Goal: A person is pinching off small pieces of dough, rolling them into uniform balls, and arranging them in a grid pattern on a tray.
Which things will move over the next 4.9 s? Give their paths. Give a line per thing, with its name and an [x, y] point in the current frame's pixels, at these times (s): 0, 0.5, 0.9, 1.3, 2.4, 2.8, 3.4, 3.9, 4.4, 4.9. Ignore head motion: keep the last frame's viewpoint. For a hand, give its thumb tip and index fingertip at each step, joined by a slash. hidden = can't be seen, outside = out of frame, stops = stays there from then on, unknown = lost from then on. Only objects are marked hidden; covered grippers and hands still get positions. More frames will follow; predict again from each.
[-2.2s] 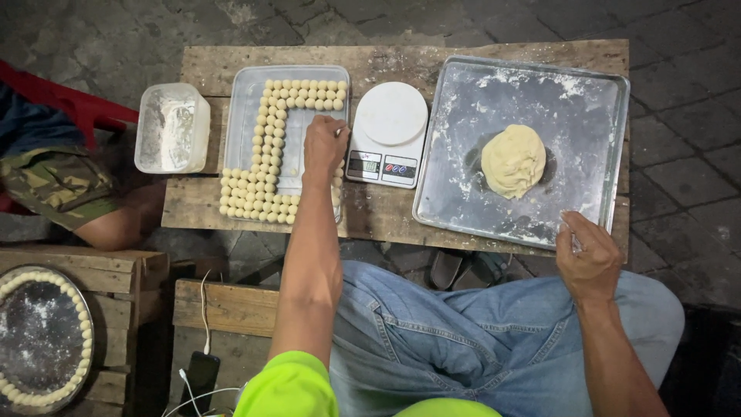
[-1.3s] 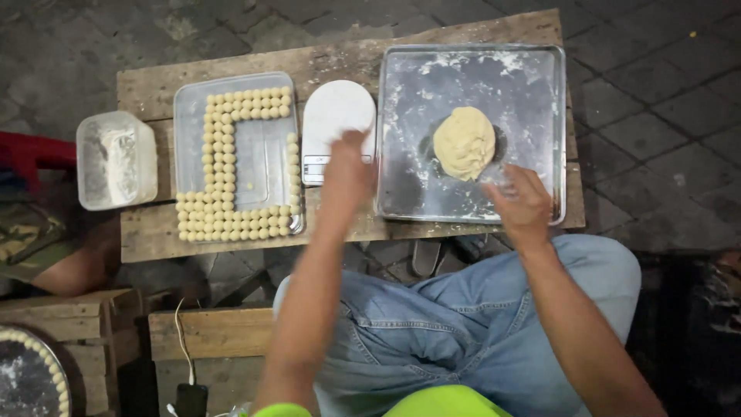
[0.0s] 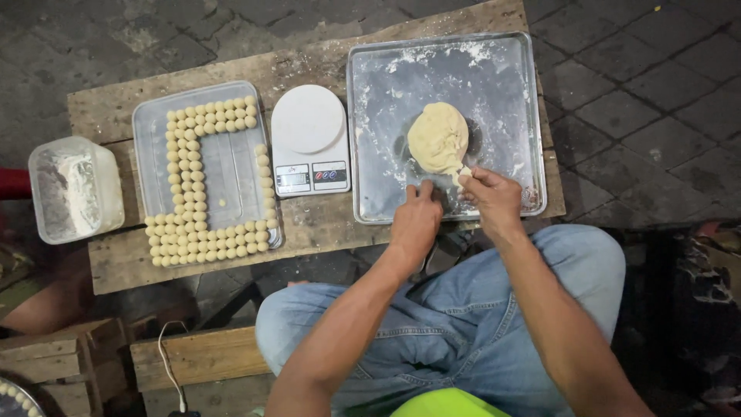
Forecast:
small dough ball: [462, 176] [455, 173] [442, 189] [448, 179] [396, 160] [310, 127] stops
left hand: [431, 208]/[429, 203] [434, 225]/[433, 198] [430, 219]/[432, 203] [442, 191]/[439, 179] [395, 164]/[391, 160] [304, 131]/[301, 123] [423, 215]/[414, 201] [432, 216]/[427, 209] [442, 191]/[435, 177] [317, 123]/[314, 117]
right hand: [462, 177]/[470, 170] [453, 175]/[465, 159] [442, 188]/[448, 177] [449, 180]/[454, 171] [458, 183]/[454, 173] [466, 176]/[460, 169] [443, 185]/[459, 174] [449, 183]/[454, 179] [449, 182]/[445, 183] [452, 175]/[445, 174]

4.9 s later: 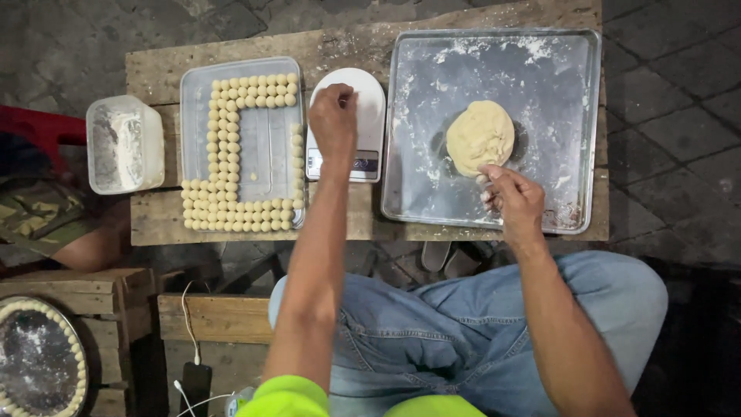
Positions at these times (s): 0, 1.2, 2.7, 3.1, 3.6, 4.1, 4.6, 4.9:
small dough ball: [346, 100] [454, 119] [456, 121] [461, 130] [446, 119] [458, 126] [460, 117] [447, 117]
left hand: [356, 97]/[353, 91] [450, 119]/[443, 109] [446, 115]/[446, 112] [454, 121]/[454, 128] [453, 120]/[448, 113] [449, 123]/[448, 118] [458, 119]/[454, 111] [457, 116]/[452, 110]
right hand: [494, 171]/[485, 168] [462, 128]/[466, 118] [461, 130]/[466, 121] [461, 141]/[471, 132] [454, 126]/[458, 114] [469, 131]/[470, 124] [463, 126]/[471, 111] [456, 119]/[456, 111]

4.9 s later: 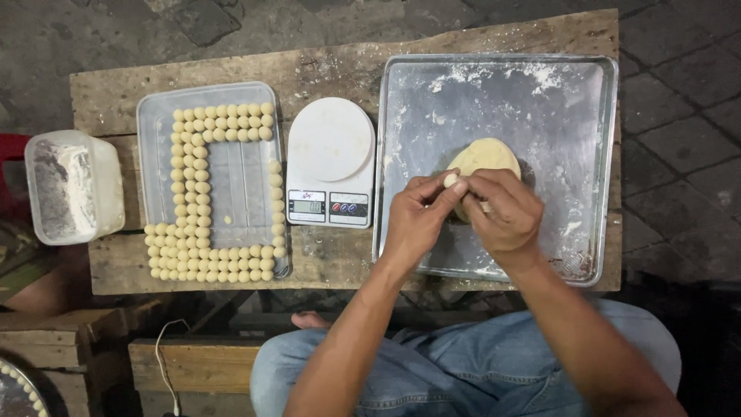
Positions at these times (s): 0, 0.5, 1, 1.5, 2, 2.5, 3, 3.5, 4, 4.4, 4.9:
small dough ball: [452, 181] [455, 185] [456, 191] hidden hidden hidden [429, 220] [242, 144] [262, 154] [261, 154] [258, 160]
left hand: [464, 186]/[457, 169] [458, 191]/[451, 173] [445, 185]/[453, 192] [470, 211]/[481, 201] [457, 201]/[493, 209] [469, 223]/[471, 211] [416, 193]/[425, 187] [249, 152]/[243, 139] [268, 169]/[256, 141] [265, 167]/[253, 150] [259, 164]/[258, 150]
right hand: [463, 183]/[463, 178] [465, 192]/[468, 180] [462, 196]/[467, 179] [487, 189]/[482, 159] [465, 250]/[477, 170] [444, 274]/[444, 208] [499, 216]/[509, 153] [491, 194]/[479, 150] [480, 193]/[477, 155] stops

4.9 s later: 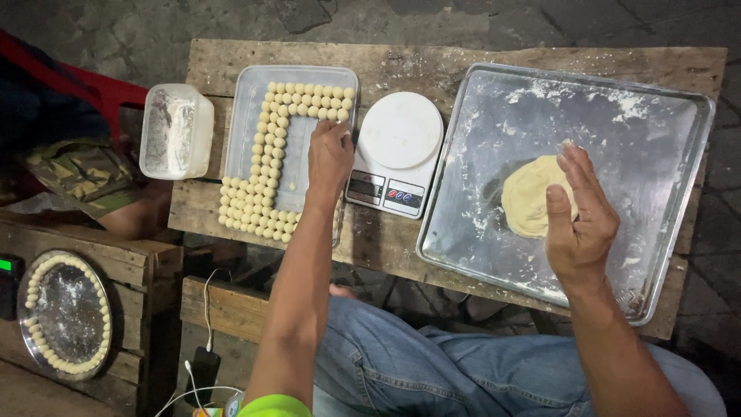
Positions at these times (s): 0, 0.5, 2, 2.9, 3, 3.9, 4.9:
small dough ball: [345, 136] [344, 136] [362, 131] stops
small dough ball: hidden hidden [574, 206] [566, 205] [558, 199] [558, 199] [428, 130]
left hand: [347, 138]/[349, 125] [344, 139]/[346, 125] [543, 244]/[558, 196] [562, 217]/[553, 181] [561, 211]/[553, 185] [548, 194]/[550, 205] [433, 140]/[433, 122]
right hand: [552, 189]/[561, 159] [543, 188]/[552, 160] [563, 215]/[573, 193] [560, 212]/[582, 190] [557, 210]/[576, 192] [558, 210]/[570, 191] [576, 193]/[582, 176]

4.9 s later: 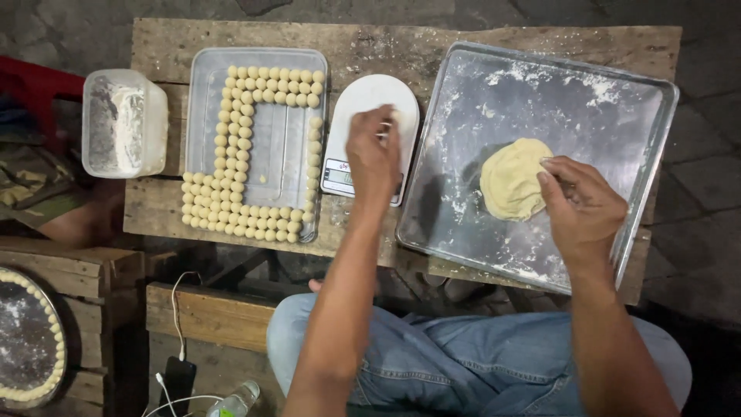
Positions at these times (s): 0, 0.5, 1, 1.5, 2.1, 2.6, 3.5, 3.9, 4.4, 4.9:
small dough ball: [391, 118] [383, 120] [388, 118] [388, 118] [388, 118] [389, 117] [498, 161] [518, 176] stops
left hand: [397, 128]/[396, 109] [384, 137]/[380, 104] [474, 199]/[475, 187] [472, 216]/[470, 198] [510, 176]/[509, 168] [387, 119]/[383, 113] [491, 160]/[494, 145] [513, 173]/[512, 159] [516, 167]/[514, 165] [519, 180]/[517, 161]
right hand: [543, 180]/[549, 163] [551, 180]/[558, 167] [530, 194]/[546, 173] [558, 172]/[562, 167] [529, 182]/[533, 172] [524, 179]/[525, 173] [516, 179]/[525, 158] [531, 181]/[537, 170] stops

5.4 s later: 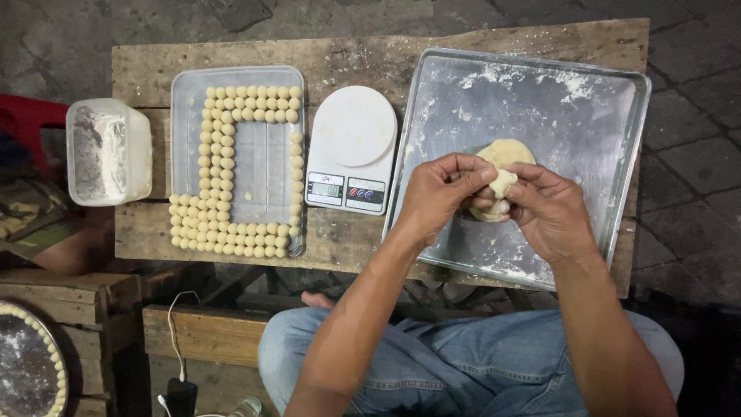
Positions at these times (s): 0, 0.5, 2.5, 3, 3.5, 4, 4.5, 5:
small dough ball: [502, 182] [503, 177] hidden hidden hidden [477, 194] [308, 96] [289, 119]
left hand: [489, 175]/[487, 168] [505, 183]/[497, 168] [510, 193]/[544, 211] [504, 197]/[534, 149] [512, 186]/[535, 201] [484, 193]/[484, 176] [320, 110]/[309, 83] [288, 122]/[280, 114]
right hand: [513, 190]/[515, 174] [509, 187]/[516, 178] [521, 223]/[553, 167] [474, 268]/[481, 205] [514, 200]/[541, 144] [525, 165]/[535, 151] [588, 244]/[601, 238] [575, 239]/[582, 230]

